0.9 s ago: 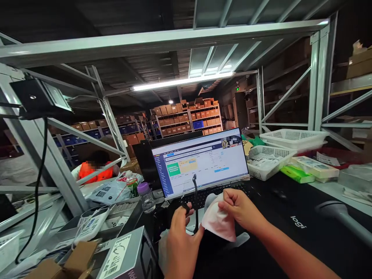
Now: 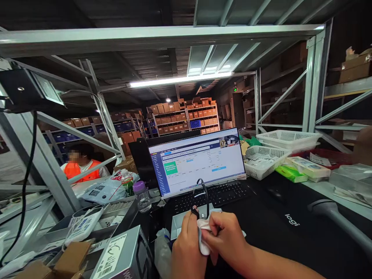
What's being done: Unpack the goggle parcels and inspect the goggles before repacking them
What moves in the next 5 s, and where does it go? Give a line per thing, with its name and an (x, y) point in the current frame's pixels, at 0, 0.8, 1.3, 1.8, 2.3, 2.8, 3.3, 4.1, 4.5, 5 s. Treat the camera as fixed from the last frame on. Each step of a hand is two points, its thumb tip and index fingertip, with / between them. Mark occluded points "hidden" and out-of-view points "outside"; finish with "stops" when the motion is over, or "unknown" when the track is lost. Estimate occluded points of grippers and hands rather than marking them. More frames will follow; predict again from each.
black goggles: (200, 209) (208, 207) (206, 201) (208, 214) (211, 231) (213, 236) (179, 212) (168, 207) (169, 211) (167, 213)
white cleaning cloth: (203, 236) (224, 233) (217, 239) (215, 252) (237, 248) (243, 222) (238, 195) (238, 192) stops
translucent lens film strip: (235, 238) (235, 238) (235, 238) (235, 238) (235, 238) (235, 238) (235, 238) (240, 238) (239, 205) (214, 214)
left hand: (196, 231)/(198, 213) (205, 237)/(206, 214) (204, 240)/(199, 207) (196, 240)/(208, 216) (191, 245)/(210, 219) (196, 231)/(204, 215) (183, 210)/(177, 203) (170, 205)/(163, 202) (166, 203)/(163, 203) (163, 205)/(160, 204)
right hand: (203, 232)/(220, 235) (211, 212)/(232, 215) (210, 217)/(229, 220) (219, 239)/(226, 242) (232, 264)/(244, 228) (238, 230)/(249, 207) (234, 188)/(235, 184) (245, 243)/(234, 232) (240, 192)/(238, 195) (218, 203)/(217, 205)

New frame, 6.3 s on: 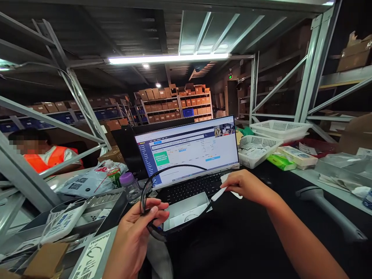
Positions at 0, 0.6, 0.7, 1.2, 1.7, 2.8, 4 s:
black goggles: (166, 215) (170, 214) (167, 212) (175, 207) (187, 204) (211, 184) (220, 174)
translucent lens film strip: (219, 194) (204, 213) (197, 216) (192, 206) (186, 212) (210, 184) (229, 181)
grey drawstring pouch: (159, 257) (159, 257) (159, 257) (159, 257) (159, 257) outside (213, 232)
left hand: (160, 204)/(157, 202) (163, 201)/(161, 199) (162, 200)/(161, 197) (172, 202)/(174, 200) (187, 205)/(186, 197) (159, 220)/(165, 204) (205, 242)/(212, 232)
right hand: (224, 189)/(220, 190) (210, 201)/(203, 199) (206, 207)/(198, 202) (198, 217)/(190, 217) (220, 192)/(209, 174) (222, 179)/(223, 179) (239, 172)/(237, 173)

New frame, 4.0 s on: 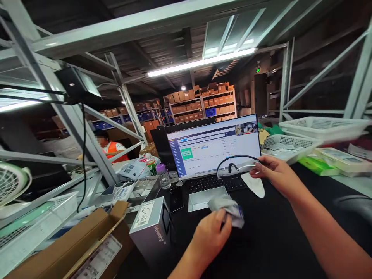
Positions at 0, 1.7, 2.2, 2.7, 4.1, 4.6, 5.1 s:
black goggles: (235, 167) hidden (265, 238) (255, 235) hidden hidden hidden
translucent lens film strip: (239, 168) hidden (269, 246) (253, 234) hidden hidden hidden
grey drawstring pouch: (227, 209) (229, 205) (233, 204) (228, 206) (225, 224) (230, 230) (228, 215)
left hand: (221, 222)/(228, 215) (228, 223)/(235, 225) (234, 219)/(236, 224) (237, 226)/(240, 233) (216, 244)/(219, 241) unknown

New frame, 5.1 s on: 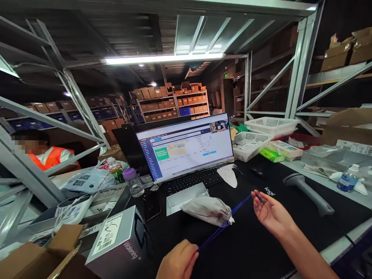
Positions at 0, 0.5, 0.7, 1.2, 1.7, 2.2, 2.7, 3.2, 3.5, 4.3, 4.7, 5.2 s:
grey drawstring pouch: (208, 210) (207, 211) (197, 211) (184, 220) (208, 187) (190, 224) (198, 227) (202, 224) (197, 230) hidden hidden hidden
black zippered goggle case: hidden hidden hidden hidden (208, 234) (196, 238) (204, 240) (208, 235) (202, 240) (173, 232) (175, 236) (176, 240)
right hand: (257, 196)/(256, 192) (205, 201)/(206, 200) (203, 225)/(198, 202) (194, 233)/(186, 211) (201, 194)/(204, 182) (204, 225)/(195, 218) (208, 236)/(196, 227) (223, 228)/(205, 200) (220, 246)/(195, 206) (183, 240)/(184, 216) (199, 204)/(199, 201) outside

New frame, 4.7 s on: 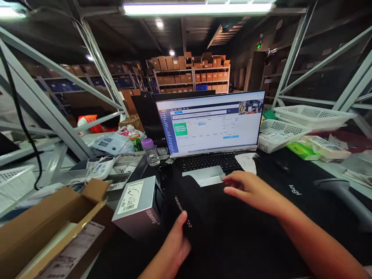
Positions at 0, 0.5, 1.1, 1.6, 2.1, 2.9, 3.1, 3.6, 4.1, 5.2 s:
black zippered goggle case: (192, 211) (193, 215) (198, 218) (210, 230) (210, 217) (240, 159) (240, 172) (210, 194) (215, 197) (208, 201)
grey inner box tray: (205, 176) (205, 176) (205, 176) (205, 176) (205, 176) (213, 191) (205, 197) (221, 203) (216, 201) (209, 203)
left hand: (188, 208)/(197, 209) (186, 207)/(201, 206) (193, 211)/(199, 209) (208, 269)/(210, 217) unknown
right hand: (224, 189)/(222, 185) (212, 266)/(217, 275) (234, 232)/(246, 246) (199, 177)/(209, 188) (212, 221)/(193, 190) (251, 141)/(250, 133) (249, 145)/(247, 141) (214, 163)/(217, 154) unknown

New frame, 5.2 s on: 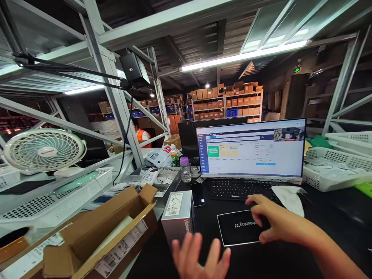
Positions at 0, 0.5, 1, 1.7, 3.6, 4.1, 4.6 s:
black zippered goggle case: (239, 227) (236, 228) (268, 221) (271, 252) hidden hidden hidden
grey inner box tray: (239, 230) (234, 231) (254, 223) (278, 258) hidden hidden hidden
printed goggle box sleeve: (178, 217) (176, 200) (201, 210) (219, 223) (220, 231) (224, 215) (233, 226)
left hand: (221, 240)/(216, 236) (187, 207)/(173, 194) (183, 203)/(179, 204) (204, 213)/(196, 214) unknown
right hand: (262, 237)/(261, 226) (263, 258)/(259, 241) (273, 251)/(290, 250) outside outside/(236, 238) unknown

